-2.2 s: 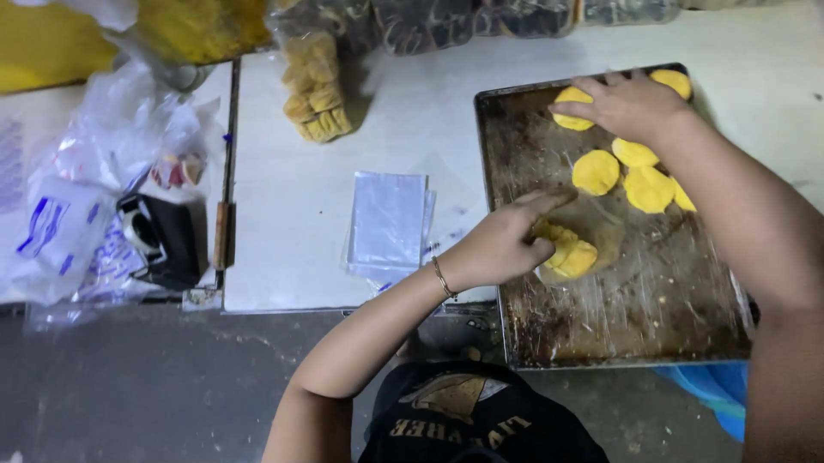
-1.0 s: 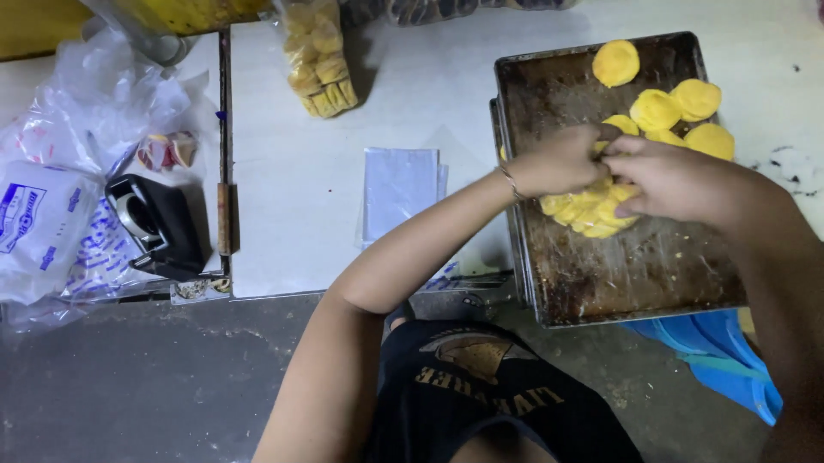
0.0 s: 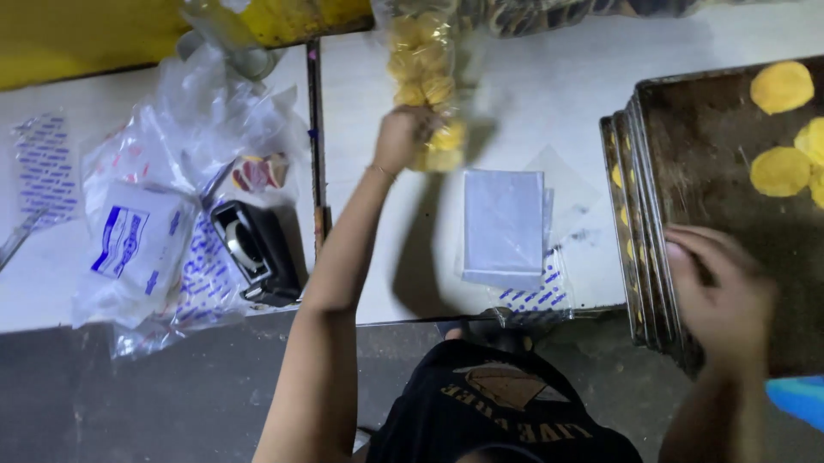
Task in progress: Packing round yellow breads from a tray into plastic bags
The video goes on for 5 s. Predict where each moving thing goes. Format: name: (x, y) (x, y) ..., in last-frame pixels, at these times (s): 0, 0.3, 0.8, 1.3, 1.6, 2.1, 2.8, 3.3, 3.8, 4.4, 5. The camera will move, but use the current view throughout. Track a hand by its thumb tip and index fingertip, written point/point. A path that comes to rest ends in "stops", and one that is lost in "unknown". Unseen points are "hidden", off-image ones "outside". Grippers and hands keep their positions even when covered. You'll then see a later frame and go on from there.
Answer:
clear plastic bread bag: (438, 139) (420, 135) stops
clear plastic bread bag: hidden hidden (580, 243) (609, 262) (608, 315) (609, 335) (599, 331) (693, 321) (717, 302) (788, 277) outside
round yellow bread: (780, 171) (780, 171) (780, 171) (780, 171) (766, 202) (743, 239) (743, 239) (739, 234) hidden hidden hidden
stack of yellow breads: hidden hidden hidden hidden hidden outside (819, 64) (804, 232) (729, 280) (776, 276) hidden
left hand: (433, 132)/(437, 130) (460, 164)/(448, 151) (597, 244)/(585, 234) (581, 269)/(583, 272) (571, 305)/(582, 294) (567, 314)/(579, 312) (559, 305)/(580, 306) (661, 284)/(685, 289) (715, 260)/(745, 244) outside (812, 256)/outside
right hand: (669, 252)/(664, 237) (811, 339)/(817, 354) (599, 244)/(596, 226) (698, 259)/(679, 256) (745, 219)/(761, 194) outside (775, 97)/outside (755, 249)/outside (746, 312)/(725, 256) (760, 263)/(761, 258) outside/(801, 122)

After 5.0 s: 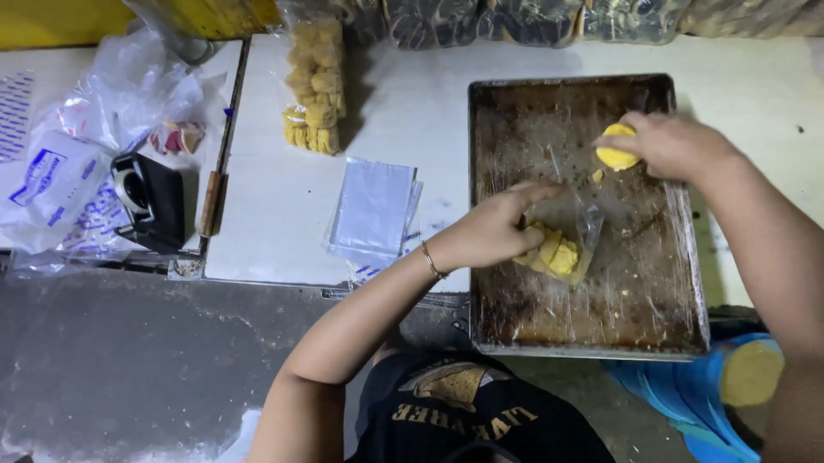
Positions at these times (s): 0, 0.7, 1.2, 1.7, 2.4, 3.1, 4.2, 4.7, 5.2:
clear plastic bread bag: (561, 248) (545, 225) (464, 162) (388, 48) (379, 39) stops
clear plastic bread bag: hidden hidden hidden hidden hidden hidden (474, 327) (455, 353) (399, 327)
dark metal baking tray: (583, 212) (583, 212) (583, 212) (583, 212) (597, 211) (612, 214) (798, 249) (783, 289) (783, 289)
pair of yellow breads: (619, 147) (560, 217) hidden hidden hidden hidden hidden hidden hidden
left hand: (538, 234)/(564, 191) (549, 194)/(574, 167) (461, 125)/(462, 125) (377, 24)/(379, 28) (394, 255)/(394, 250) (487, 284)/(477, 296) (456, 322)/(465, 316) (449, 343)/(448, 335) (380, 303)/(381, 304)
right hand: (648, 162)/(599, 137) (566, 232)/(551, 202) (494, 162)/(488, 146) (558, 365)/(557, 367) (549, 333)/(536, 348) (590, 347)/(587, 338) outside/(815, 340) (459, 350)/(459, 340) (497, 339)/(532, 304)

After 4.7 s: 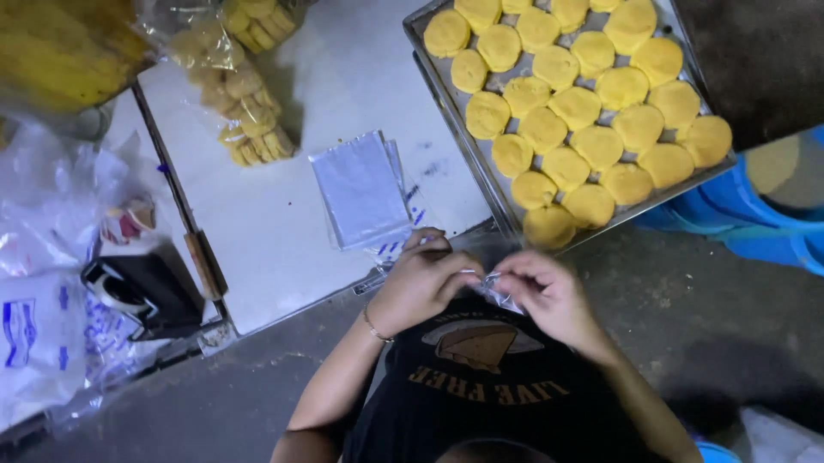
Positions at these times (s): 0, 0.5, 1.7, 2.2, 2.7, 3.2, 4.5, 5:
clear plastic bread bag: (496, 286) (428, 289) (522, 299) (511, 301) (472, 291) (445, 284) (510, 301) (512, 299)
stack of yellow breads: (706, 140) (706, 140) (702, 125) (675, 159) (648, 168) (653, 168) (685, 157) (718, 151)
left hand: (486, 280)/(481, 273) (400, 277)/(401, 277) (497, 304)/(496, 301) (482, 307)/(482, 303) (434, 299)/(453, 291) (411, 280)/(430, 276) (484, 315)/(495, 301) (478, 309)/(490, 293)
right hand: (497, 281)/(492, 272) (526, 252)/(543, 203) (692, 134)/(717, 113) (656, 184)/(677, 151) (640, 199)/(669, 154) (633, 203)/(657, 157) (644, 191)/(639, 152) (728, 162)/(755, 138)

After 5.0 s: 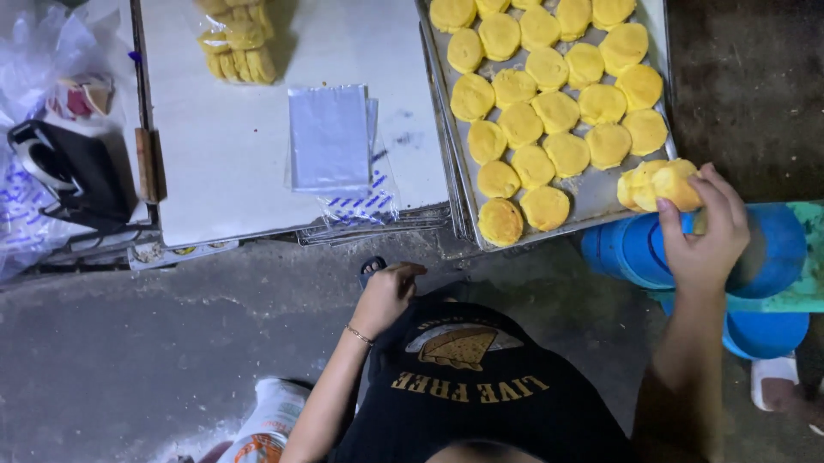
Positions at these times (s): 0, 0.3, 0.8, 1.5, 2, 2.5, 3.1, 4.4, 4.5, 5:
clear plastic bread bag: (444, 283) (435, 271) (412, 247) (473, 241) (493, 247) (459, 236) (431, 256) (343, 19) outside outside
stack of yellow breads: (659, 185) (660, 180) (506, 226) (492, 212) (493, 212) (454, 233) hidden hidden hidden hidden
left hand: (409, 283)/(426, 272) (397, 271)/(415, 266) (378, 253)/(405, 244) (466, 217)/(499, 192) (479, 210)/(497, 179) (503, 285)/(525, 247) (424, 274)/(427, 217) (321, 19)/(324, 11) outside (357, 182)/(352, 160)
right hand: (665, 198)/(692, 181) (624, 199)/(676, 167) (478, 242)/(515, 214) (494, 244)/(482, 202) (508, 240)/(483, 198) (477, 259)/(462, 246) (469, 187)/(466, 139) (401, 96)/(394, 68) (441, 120)/(443, 98) (387, 160)/(382, 149)

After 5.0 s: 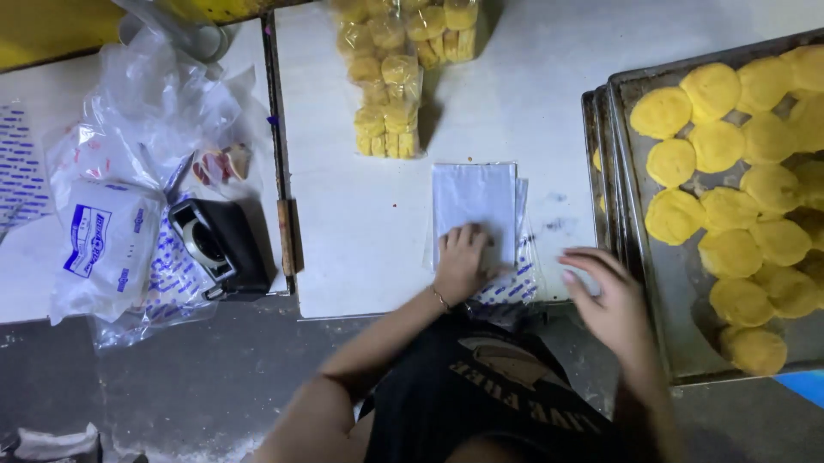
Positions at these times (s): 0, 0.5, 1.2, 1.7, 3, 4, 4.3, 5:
clear plastic bread bag: (474, 219) (528, 284) (582, 357) (577, 374) (573, 347) (579, 381) (597, 372) (548, 279)
round yellow bread: (754, 350) (754, 350) (705, 348) (704, 335) (704, 335) (704, 335) (684, 334) hidden
stack of yellow breads: hidden hidden outside outside (815, 293) outside (734, 356) hidden
left hand: (491, 257)/(486, 232) (520, 286)/(533, 282) (542, 356)/(547, 347) (523, 368)/(537, 353) (534, 335)/(546, 329) (536, 376)/(550, 369) (566, 363)/(575, 354) (567, 278)/(583, 246)
right hand: (566, 274)/(560, 260) (545, 256)/(537, 255) (714, 324)/(707, 312) outside (770, 310)/outside (823, 328)/outside (688, 359)/(739, 339) (549, 254)/(544, 258)

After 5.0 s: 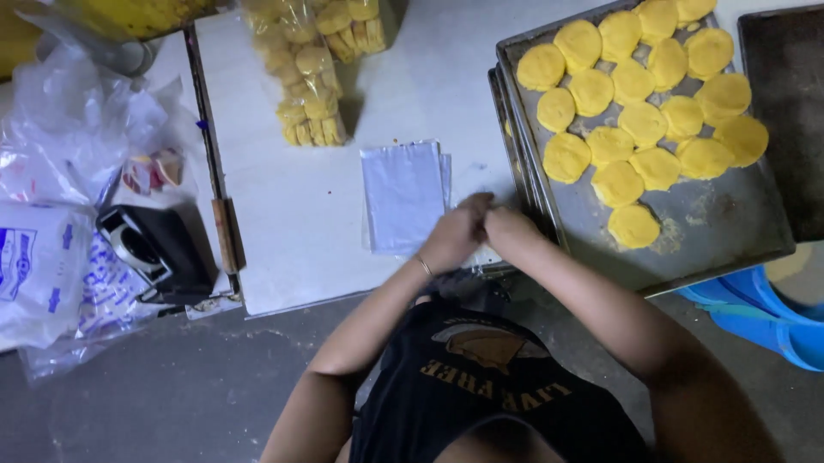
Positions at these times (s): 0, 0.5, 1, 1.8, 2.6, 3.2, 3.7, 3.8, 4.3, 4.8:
clear plastic bread bag: (482, 244) (488, 248) (513, 251) (513, 249) (490, 234) (438, 160) (373, 53) (371, 55) (361, 56) (361, 56)
clear plastic bread bag: hidden hidden hidden hidden hidden hidden hidden hidden (414, 235) (514, 250)
stack of yellow breads: hidden (624, 187) (627, 189) (665, 212) (489, 224) hidden hidden hidden hidden hidden
left hand: (491, 234)/(502, 204) (489, 261)/(503, 220) (502, 283)/(505, 234) (500, 264)/(506, 223) (478, 246)/(488, 196) (428, 168)/(437, 146) (359, 41)/(361, 37) (362, 33)/(355, 20) (414, 228)/(413, 229) (464, 249)/(477, 267)
right hand: (484, 225)/(481, 230) (506, 251)/(506, 242) (600, 197)/(623, 170) (649, 223)/(634, 171) (501, 246)/(490, 211) (454, 149)/(447, 150) (551, 223)/(543, 216) (603, 232)/(583, 246) (426, 235)/(421, 213) (524, 214)/(522, 218)

